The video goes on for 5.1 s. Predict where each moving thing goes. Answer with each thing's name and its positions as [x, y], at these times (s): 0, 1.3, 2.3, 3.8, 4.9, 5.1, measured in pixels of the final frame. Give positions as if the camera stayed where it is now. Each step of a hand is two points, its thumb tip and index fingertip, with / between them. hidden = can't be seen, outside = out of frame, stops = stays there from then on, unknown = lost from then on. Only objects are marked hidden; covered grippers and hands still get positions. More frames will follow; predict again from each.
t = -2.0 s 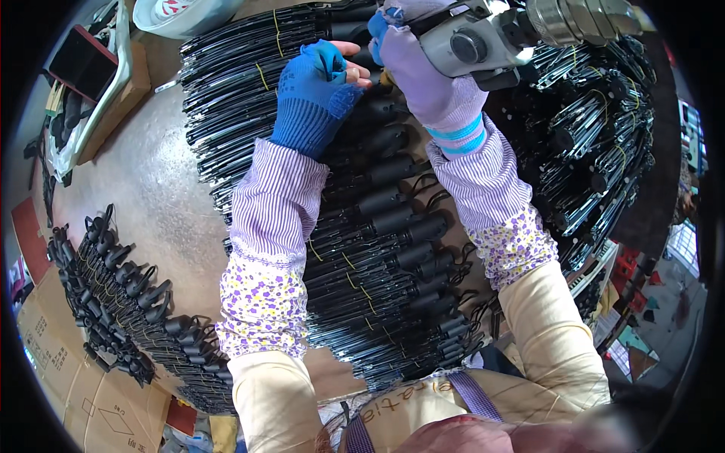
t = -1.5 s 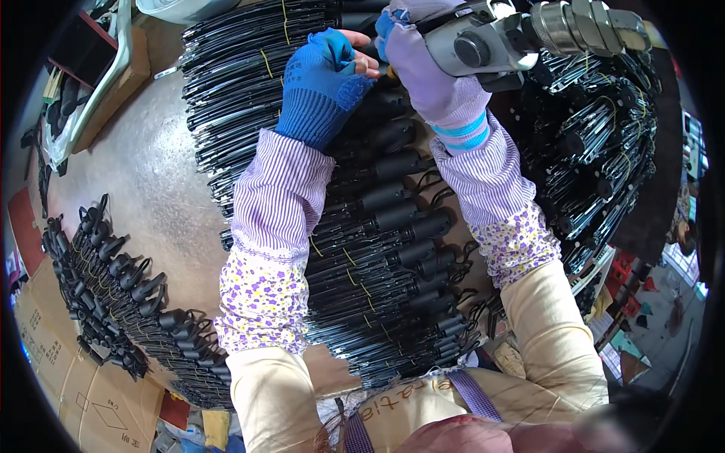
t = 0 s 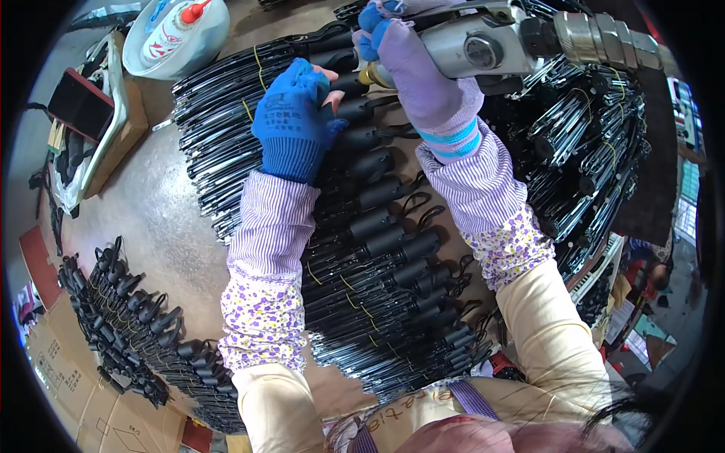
silver pneumatic screwdriver with air hose: [476, 50] [420, 25] [464, 98] [445, 348] [464, 339] [461, 344]
left hand: [338, 97]/[333, 80] [333, 98]/[327, 84] [286, 63]/[259, 53] [368, 326]/[333, 320] [426, 305]/[409, 293] [381, 338]/[354, 303]
right hand: [377, 37]/[384, 9] [340, 38]/[333, 19] [381, 103]/[370, 73] [433, 367]/[433, 355] [451, 358]/[452, 348] [448, 366]/[447, 354]

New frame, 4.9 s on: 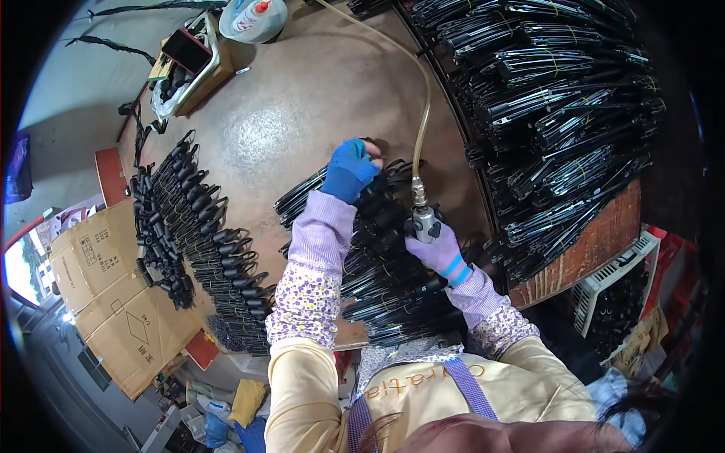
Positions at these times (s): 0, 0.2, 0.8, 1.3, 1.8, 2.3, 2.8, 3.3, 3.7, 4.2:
silver pneumatic screwdriver with air hose: [425, 223] [420, 225] [502, 291] [380, 280] [374, 272] [416, 243] [399, 228] [420, 218] [401, 178] [365, 165]
left hand: [379, 161]/[370, 154] [328, 150]/[323, 137] [263, 282]/[261, 277] [203, 324]/[201, 324] [204, 323]/[202, 322] [201, 318]/[200, 319] [217, 261]/[214, 255] [349, 169]/[348, 164] [356, 163]/[355, 157] [358, 164]/[355, 156]
right hand: [409, 238]/[413, 231] [405, 244]/[406, 233] [482, 290]/[489, 279] [375, 284]/[377, 274] [363, 269]/[365, 259] [405, 244]/[408, 238] [383, 237]/[386, 226] [390, 224]/[382, 193] [369, 178]/[361, 150] [351, 181]/[347, 165]

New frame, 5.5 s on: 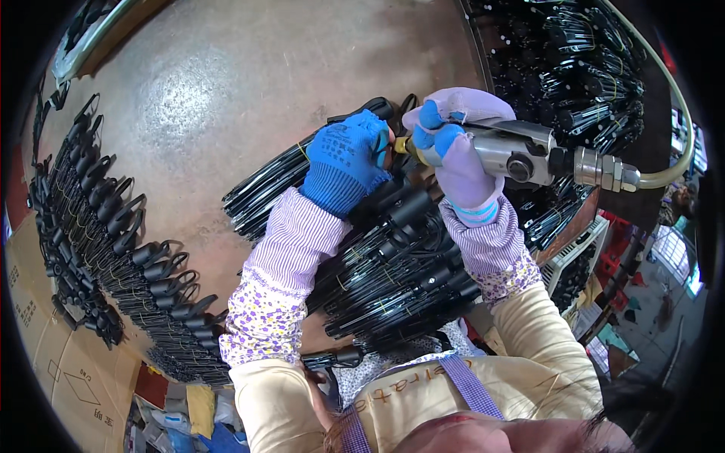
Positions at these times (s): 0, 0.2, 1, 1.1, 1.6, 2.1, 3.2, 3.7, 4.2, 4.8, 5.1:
silver pneumatic screwdriver with air hose: [507, 154] [501, 153] [475, 173] [478, 169] [465, 166] [498, 127] [502, 87] [481, 87] [468, 102] [455, 112] [445, 95]
left hand: [383, 154]/[382, 146] [379, 153]/[384, 142] [359, 166]/[359, 158] [358, 169]/[357, 160] [357, 168]/[360, 155] [356, 166]/[359, 153] [381, 119]/[385, 96] [371, 127]/[368, 102] [364, 131]/[356, 120] [362, 140]/[352, 126] [365, 134]/[354, 119]
right hand: [437, 146]/[438, 107] [429, 140]/[428, 112] [400, 139]/[405, 134] [398, 145]/[391, 132] [386, 132]/[388, 131] [412, 118]/[413, 95] [426, 66]/[422, 46] [403, 81]/[402, 67] [380, 99]/[384, 88] [371, 106]/[373, 112] [377, 86]/[366, 70]

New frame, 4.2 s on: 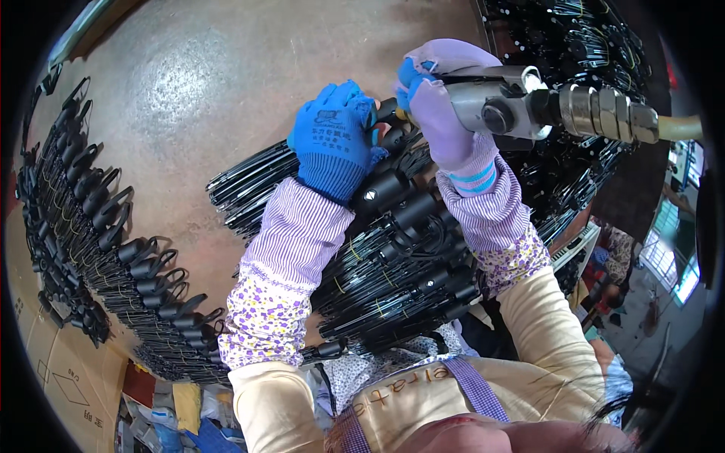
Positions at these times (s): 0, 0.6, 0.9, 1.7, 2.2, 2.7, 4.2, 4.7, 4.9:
silver pneumatic screwdriver with air hose: [493, 105] [483, 113] [481, 93] [473, 85] [498, 90] stops
bunch of black folded umbrella frames: [362, 236] [362, 236] [362, 236] [362, 236] [362, 236] [362, 236] [354, 227] [355, 219] [365, 221]
left hand: [377, 126]/[370, 113] [374, 135]/[365, 120] [378, 129]/[368, 113] [348, 205]/[326, 168] [402, 271]/[375, 232] [388, 323]/[380, 313] [362, 137]/[298, 106] [372, 141]/[311, 117] [421, 159]/[367, 137]
right hand: [403, 93]/[408, 82] [395, 100]/[397, 106] [415, 78]/[404, 60] [490, 113]/[512, 85] [521, 308]/[528, 290] [437, 355]/[440, 358] [439, 314]/[446, 313] [432, 308]/[446, 299] [445, 309]/[447, 293]

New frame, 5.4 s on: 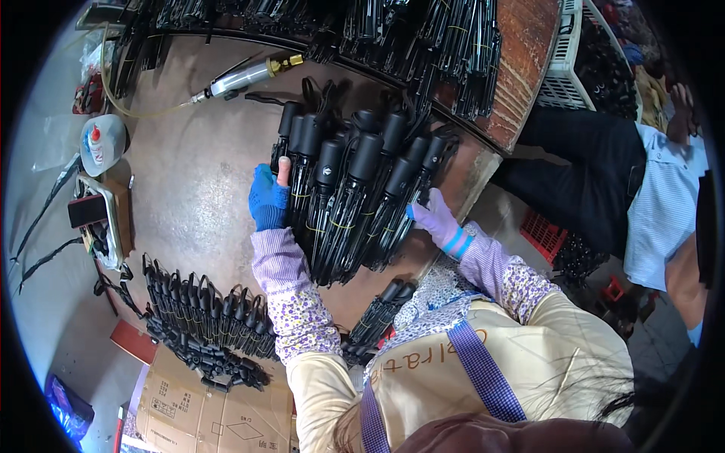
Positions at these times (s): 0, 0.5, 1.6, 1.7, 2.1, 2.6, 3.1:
bunch of black folded umbrella frames: [351, 190] [361, 195] [339, 214] [344, 218] [344, 224] [387, 191] [404, 197]
left hand: [283, 160]/[276, 175] [294, 172]/[312, 177] [268, 234]/[283, 209] [269, 230]/[286, 206] [281, 215]/[289, 202] [308, 214]/[340, 187] [346, 197]/[365, 178]
right hand: [409, 211]/[414, 192] [417, 201]/[416, 180] [379, 218]/[375, 207] [381, 218]/[376, 206] [379, 217]/[367, 199] [421, 158]/[406, 160] [449, 163]/[427, 159]

